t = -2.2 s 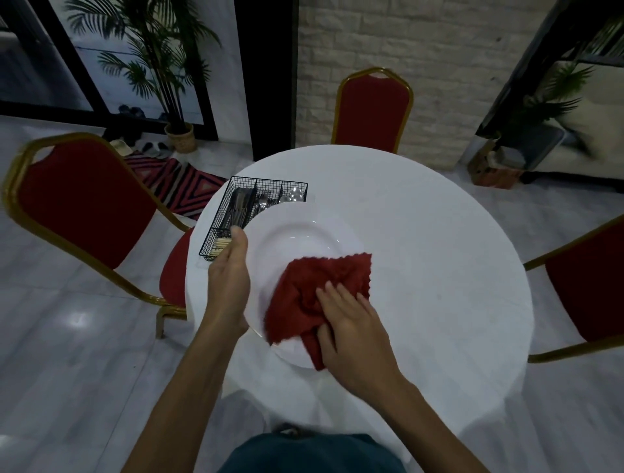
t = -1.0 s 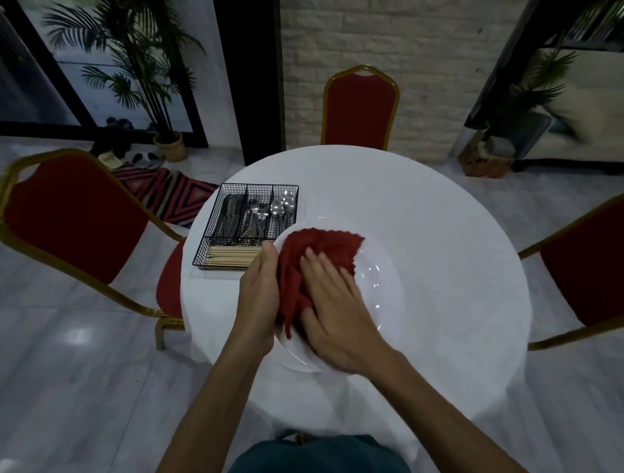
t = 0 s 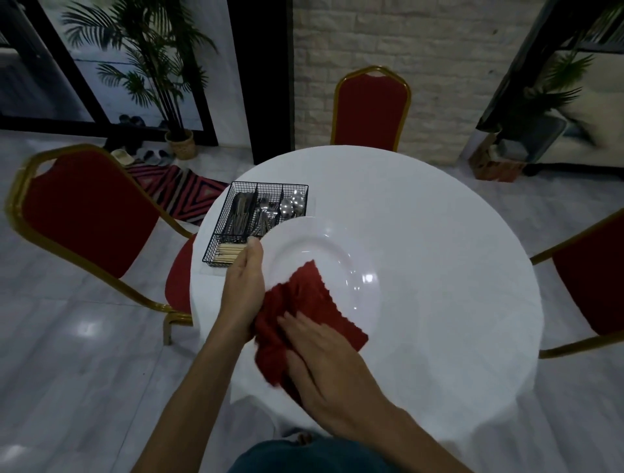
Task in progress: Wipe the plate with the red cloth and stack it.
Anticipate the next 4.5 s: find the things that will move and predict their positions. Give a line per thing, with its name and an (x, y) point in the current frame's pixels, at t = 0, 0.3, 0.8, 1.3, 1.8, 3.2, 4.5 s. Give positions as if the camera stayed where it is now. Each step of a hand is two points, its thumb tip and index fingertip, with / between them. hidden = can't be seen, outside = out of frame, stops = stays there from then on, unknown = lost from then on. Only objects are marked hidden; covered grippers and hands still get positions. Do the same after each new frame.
white plate: (316, 290) (310, 295) (310, 290) (360, 307) (368, 284) (386, 324) (366, 319)
red cloth: (302, 322) (334, 286) (320, 321) (346, 293) (390, 285) (409, 277) (391, 262)
left hand: (253, 236)/(259, 236) (244, 240)/(255, 243) (243, 239)/(251, 243) (294, 248)/(314, 258) (313, 224)/(313, 227) (348, 231)/(343, 235) (358, 220)/(372, 239)
right hand: (288, 347)/(276, 315) (332, 309)/(328, 286) (309, 352)/(288, 322) (321, 311)/(308, 294) (379, 305)/(380, 270) (386, 244)/(402, 242) (374, 256)/(402, 249)

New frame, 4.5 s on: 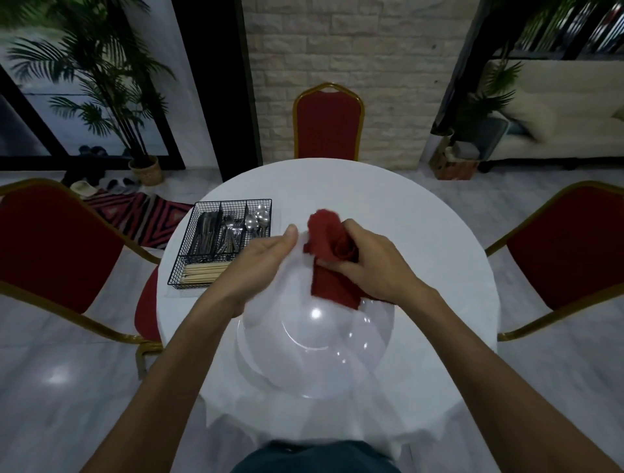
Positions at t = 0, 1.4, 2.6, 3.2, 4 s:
white plate: (317, 317) (321, 245) (328, 256) (328, 307) (321, 305)
red cloth: (337, 261) (369, 275) (391, 252) (363, 247) (376, 268)
left hand: (297, 225)/(314, 241) (262, 192)/(277, 185) (271, 198)/(292, 202) (304, 219)/(320, 234) (284, 223)/(307, 239)
right hand: (320, 257)/(346, 248) (380, 245)/(369, 255) (385, 227)/(391, 247) (343, 236)/(349, 239) (356, 250)/(358, 260)

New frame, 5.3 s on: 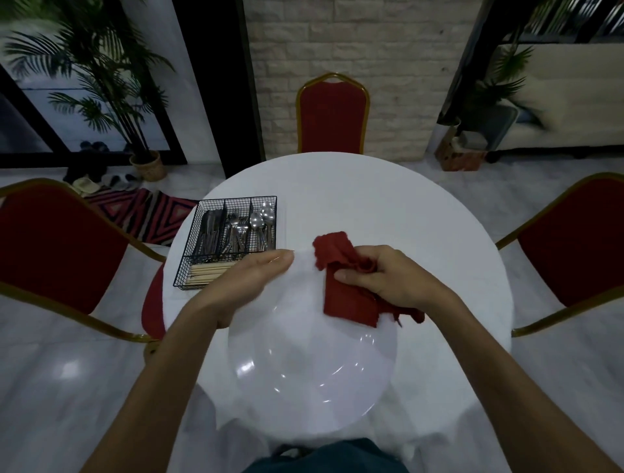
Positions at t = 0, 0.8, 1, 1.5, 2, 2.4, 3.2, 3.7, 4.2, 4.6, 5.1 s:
white plate: (312, 341) (304, 289) (313, 304) (301, 290) (296, 281) (318, 274) (306, 287) (309, 300) (325, 350) (294, 296) (293, 292)
red cloth: (353, 281) (287, 324) (333, 272) (325, 291) (291, 329) (284, 265) (310, 309) (308, 335) (305, 276) (350, 296) (305, 284)
left hand: (301, 247)/(302, 253) (239, 240)/(252, 246) (248, 250)/(256, 252) (231, 240)/(245, 242) (218, 241)/(239, 248) (242, 237)/(271, 245) (235, 246)/(253, 233) (237, 257)/(254, 244) (286, 263)/(306, 266) (234, 247)/(249, 236) (282, 233)/(300, 271)
right hand: (336, 273)/(337, 272) (291, 335)/(287, 324) (348, 280)/(342, 263) (345, 291)/(338, 282) (289, 333)/(286, 319) (253, 303)/(258, 279) (320, 330)/(308, 318) (318, 352)/(302, 341) (308, 277)/(304, 248) (346, 281)/(345, 285) (315, 307)/(311, 289)

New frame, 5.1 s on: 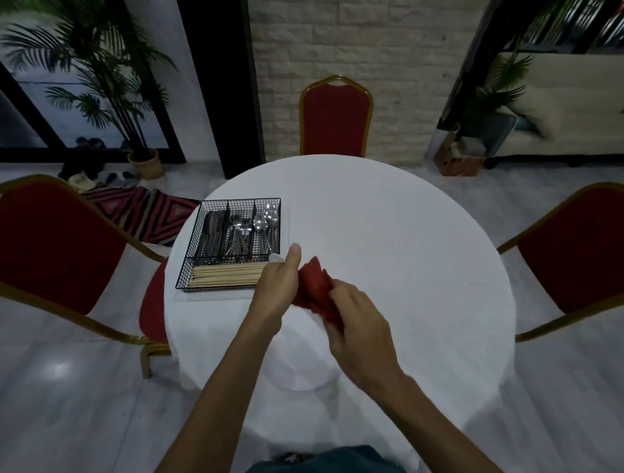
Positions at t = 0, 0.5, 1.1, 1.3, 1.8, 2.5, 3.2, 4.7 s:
white plate: (304, 298) (351, 307) (317, 290) (335, 292) (336, 318) (331, 320) (301, 320) (299, 338)
red cloth: (317, 291) (342, 273) (366, 286) (337, 295) (364, 300) (377, 295) (315, 304) (353, 332)
left hand: (294, 238)/(311, 277) (333, 263)/(354, 270) (264, 270)/(277, 267) (297, 273)/(313, 269) (285, 285)/(305, 286) (276, 285)/(297, 285) (283, 275)/(313, 308) (253, 331)/(247, 322)
right hand: (326, 314)/(323, 296) (341, 292)/(333, 259) (373, 291)/(365, 272) (323, 311)/(310, 282) (367, 285)/(358, 266) (369, 258)/(363, 270) (315, 291)/(311, 295) (347, 328)/(355, 327)

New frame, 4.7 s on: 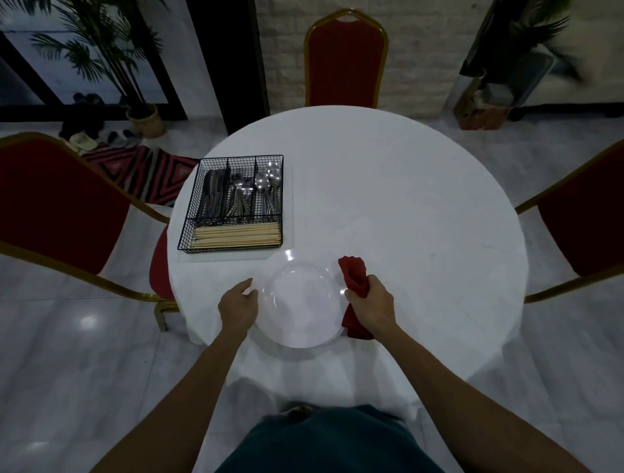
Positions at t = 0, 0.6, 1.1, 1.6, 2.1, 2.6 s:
white plate: (301, 298) (303, 298) (304, 297) (275, 301) (235, 307) (233, 296)
red cloth: (356, 293) (386, 298) (391, 303) stops
white plate: (301, 302) (301, 302) (305, 299) (276, 304) (231, 311) (226, 300)
left hand: (255, 291)/(249, 282) (248, 296)/(247, 290) (252, 309)/(253, 296) (225, 322)/(217, 315) (182, 323)/(182, 310) (184, 309)/(185, 298)
right hand: (350, 289)/(358, 289) (381, 295)/(390, 296) (345, 295)/(355, 283) (318, 303)/(313, 287) (276, 313)/(274, 303) (273, 302)/(272, 283)

